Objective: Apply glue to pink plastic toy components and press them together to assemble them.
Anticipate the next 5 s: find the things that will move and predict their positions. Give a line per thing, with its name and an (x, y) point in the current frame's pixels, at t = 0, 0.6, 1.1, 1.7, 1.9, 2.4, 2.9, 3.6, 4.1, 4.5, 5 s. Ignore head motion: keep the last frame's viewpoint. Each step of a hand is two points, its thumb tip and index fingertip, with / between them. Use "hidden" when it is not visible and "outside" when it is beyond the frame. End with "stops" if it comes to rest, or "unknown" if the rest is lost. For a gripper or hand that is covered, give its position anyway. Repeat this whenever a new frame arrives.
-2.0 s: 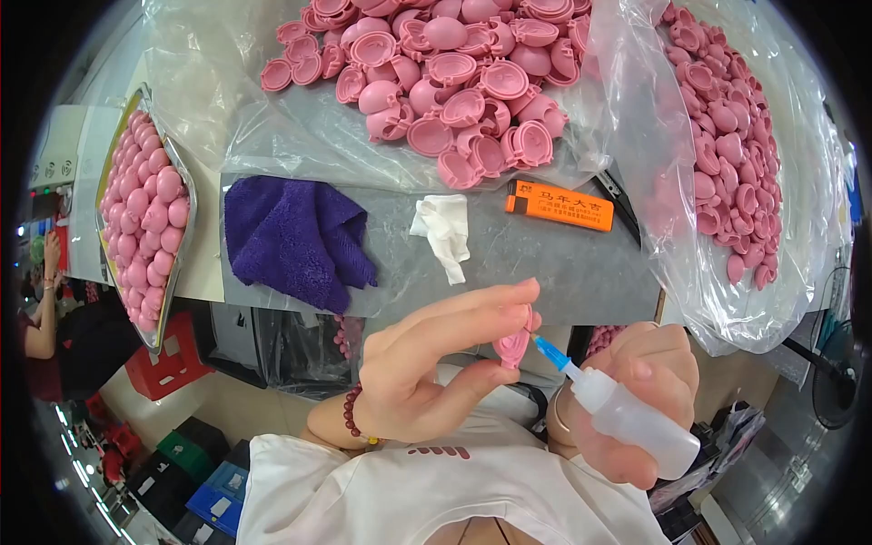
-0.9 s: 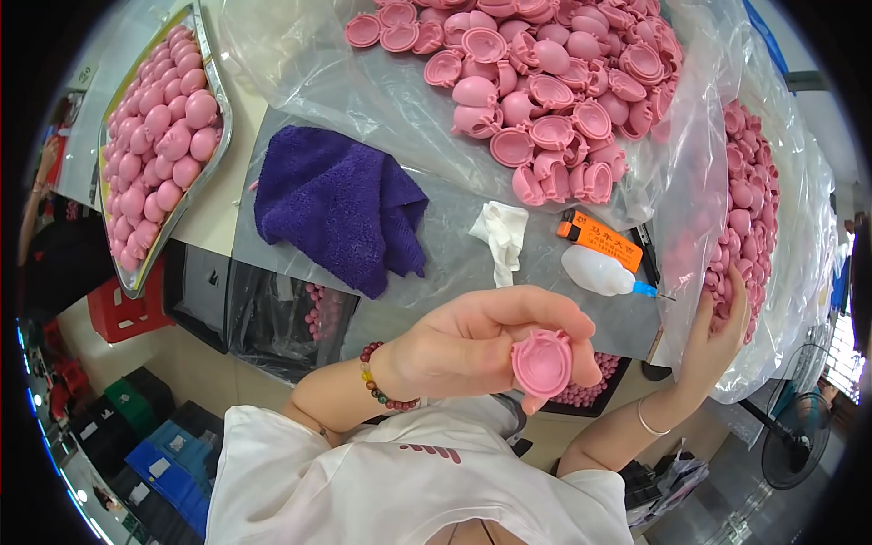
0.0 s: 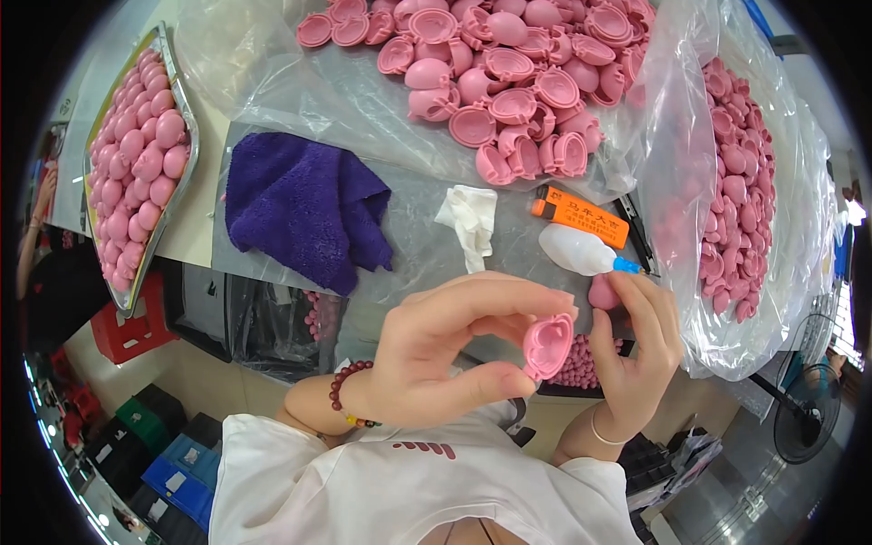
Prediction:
glue bottle with blue needle tip: (579, 251) (579, 251) (579, 251) (579, 251) (576, 246) (629, 288) (622, 285) (627, 298) (625, 299) (649, 353) (628, 365)
pink toy half shell: (548, 346) (558, 366) (557, 369) (532, 364) (531, 371) (518, 361) (527, 374) hidden hidden hidden hidden
pink toy half shell: (604, 292) (580, 369) (576, 369) (537, 380) (535, 389) (522, 369) (527, 390) hidden hidden hidden hidden
pink toy half shell: hidden hidden hidden hidden hidden hidden hidden hidden hidden (491, 367) (542, 350)
left hand: (527, 411)/(546, 295) (550, 402)/(567, 332) (548, 406)/(571, 336) (527, 419)/(547, 333) (524, 440)/(548, 350) (477, 408)/(547, 316) (518, 442)/(545, 344) (101, 103)/(101, 97) (335, 25)/(316, 16) (485, 359)/(460, 328) (557, 404)/(563, 325)
right hand: (607, 313)/(617, 275) (544, 378)/(595, 349) (554, 367)/(593, 356) (593, 299)/(638, 263) (553, 271)/(600, 228) (616, 298)/(633, 259) (612, 295)/(621, 257) (624, 303)/(625, 261) (618, 305)/(621, 263) (638, 377)/(630, 307) (634, 409)/(594, 319)

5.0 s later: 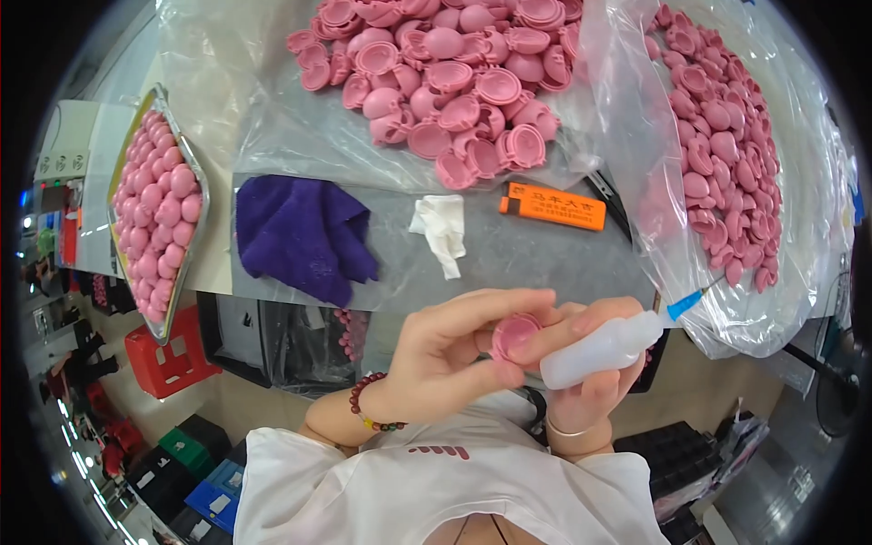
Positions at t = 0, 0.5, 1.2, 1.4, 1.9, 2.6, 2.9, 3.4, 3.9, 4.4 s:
glue bottle with blue needle tip: (604, 349) (632, 435) (624, 421) (634, 423) (642, 428) (545, 246) stops
pink toy half shell: (516, 341) (516, 340) (522, 345) (522, 349) (514, 343) (491, 374) (481, 360) (502, 377) (523, 362) (534, 366)
pink toy half shell: hidden hidden hidden hidden hidden hidden (734, 232) (603, 282) (622, 307) (558, 364)
left hand: (539, 394)/(539, 315) (510, 388)/(508, 298) (513, 398)/(511, 309) (514, 402)/(513, 317) (511, 370)/(502, 316) (460, 392)/(475, 339) (434, 375)/(485, 310) (455, 423)/(502, 323) (514, 423)/(523, 326) (530, 396)/(543, 326)
right hand: (617, 396)/(570, 306) (621, 521)/(632, 387) (607, 520)/(618, 365) (618, 520)/(629, 362) (630, 508)/(652, 375) (716, 264)/(741, 250) (722, 250)/(731, 239) (606, 289)/(613, 265) (602, 315)/(626, 281) (530, 370)/(557, 337)

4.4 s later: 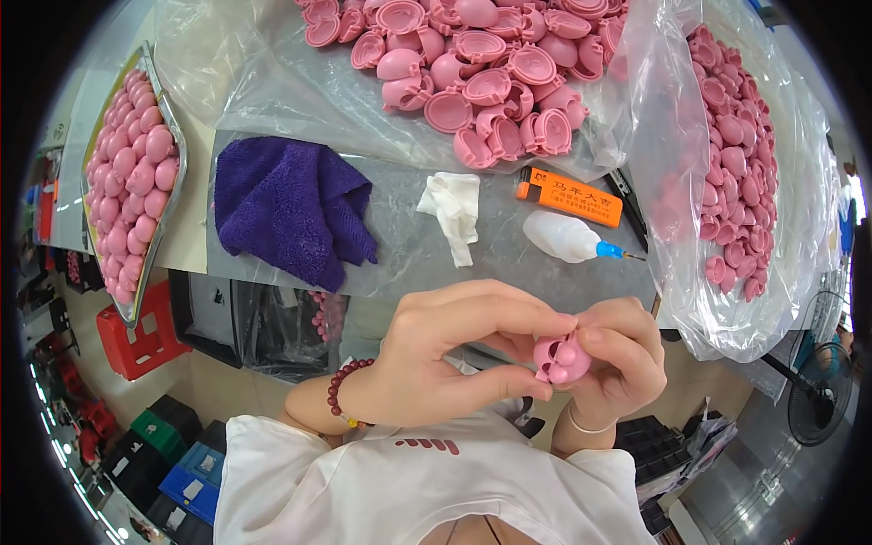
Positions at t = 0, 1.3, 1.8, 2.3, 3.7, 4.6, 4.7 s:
glue bottle with blue needle tip: (563, 236) (615, 269) (603, 275) (613, 286) (603, 286) (638, 377) (633, 370)
pink toy half shell: (546, 361) (476, 359) (504, 380) (335, 282) hidden hidden hidden
pink toy half shell: (570, 360) (479, 368) (504, 398) (339, 299) hidden hidden hidden
pink toy half shell: hidden hidden hidden hidden outside (531, 333) (531, 338)
left hand: (540, 393)/(558, 320) (420, 404)/(514, 321) (502, 458)/(524, 368) (356, 332)/(329, 244) (310, 3)/outside (519, 385)/(536, 335) (535, 388)/(548, 301)
right hand: (537, 364)/(572, 332) (585, 277)/(610, 248) (573, 284)/(597, 253) (593, 294)/(606, 259) (575, 286)/(593, 264) (607, 399)/(595, 337) (600, 406)/(599, 332)

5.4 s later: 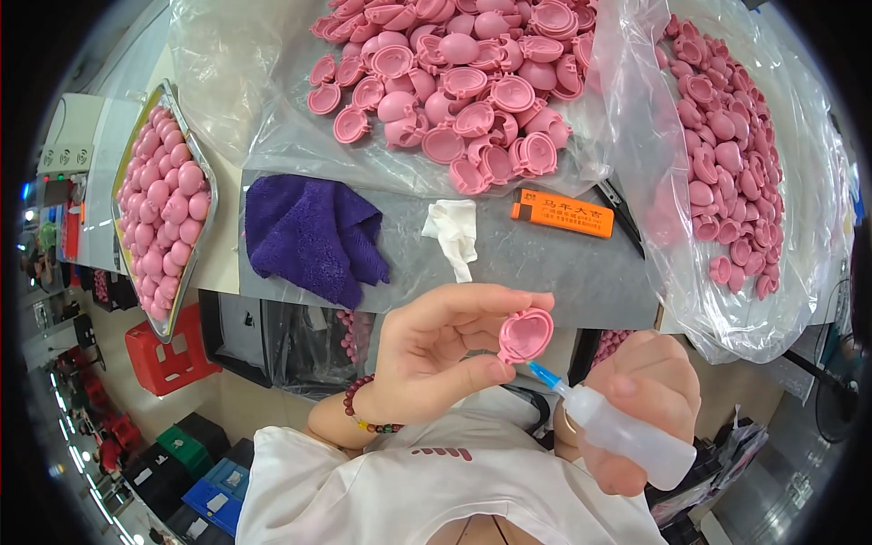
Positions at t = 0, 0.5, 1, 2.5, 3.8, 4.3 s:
glue bottle with blue needle tip: (629, 435) (638, 429) (634, 416) (573, 250) stops
pink toy half shell: (526, 335) (532, 345) (520, 349) (518, 340) (539, 363) (542, 371)
pink toy half shell: hidden hidden hidden (735, 278) (592, 390) (561, 365)
left hand: (512, 380)/(513, 292) (516, 393)/(521, 308) (511, 404)/(513, 315) (486, 362)/(513, 277) (512, 414)/(537, 325) (529, 397)/(542, 336)
right hand: (603, 519)/(608, 381) (617, 518)/(619, 373) (623, 511)/(632, 359) (725, 275)/(733, 264) (543, 398)/(598, 361) (523, 382)/(562, 336)

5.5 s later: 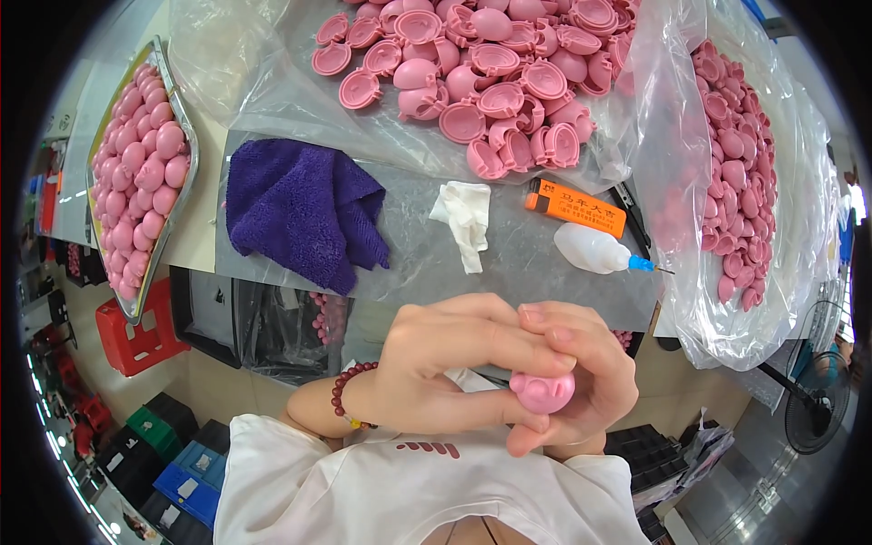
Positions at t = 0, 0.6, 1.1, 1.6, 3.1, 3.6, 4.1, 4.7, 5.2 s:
pink toy half shell: (542, 384) (548, 409) (540, 394) (529, 401) hidden hidden hidden hidden hidden
pink toy half shell: (545, 399) (547, 421) (541, 407) (532, 413) hidden hidden hidden hidden hidden
large clear plastic bag: (413, 99) (413, 99) (413, 99) (413, 99) (413, 99) outside outside outside outside
pile of pink half shells: (488, 68) (488, 68) (488, 68) (488, 68) (488, 68) (488, 68) outside outside outside
left hand: (532, 420)/(549, 370) (524, 376)/(572, 401) (537, 427)/(557, 363) (532, 419)/(540, 376) unknown
right hand: (496, 451)/(546, 333) (511, 408)/(542, 378) (534, 414)/(589, 367) (520, 391)/(565, 382) unknown

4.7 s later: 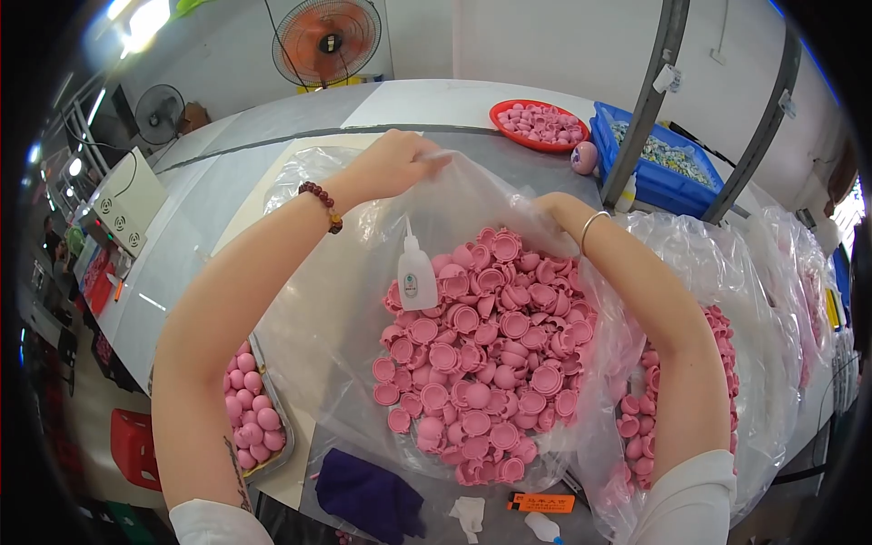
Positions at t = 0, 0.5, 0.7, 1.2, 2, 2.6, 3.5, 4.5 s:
large clear plastic bag: (450, 307) (456, 308) (457, 306) (480, 312) (480, 316) (479, 319) (463, 344) (463, 344)
pile of pink half shells: (485, 354) (495, 348) (491, 344) (491, 336) (489, 337) (492, 347) (493, 341) (469, 336)
white glue bottle with label: (416, 275) (427, 264) (424, 260) (418, 262) (412, 268) (415, 288) (415, 288) hidden
left hand: (452, 158)/(431, 173) (465, 151)/(442, 160) (464, 148)/(439, 158) (447, 154)/(419, 168) (429, 183)/(419, 183) (567, 352)/(585, 304) (523, 348)/(541, 293) (431, 309)/(436, 268)
right hand: (503, 238)/(503, 244) (512, 225)/(501, 233) (519, 228)/(505, 237) (579, 197)/(559, 223) (592, 237)/(589, 246) (603, 367)/(607, 295) (580, 311)/(577, 256) (529, 323)/(510, 294)

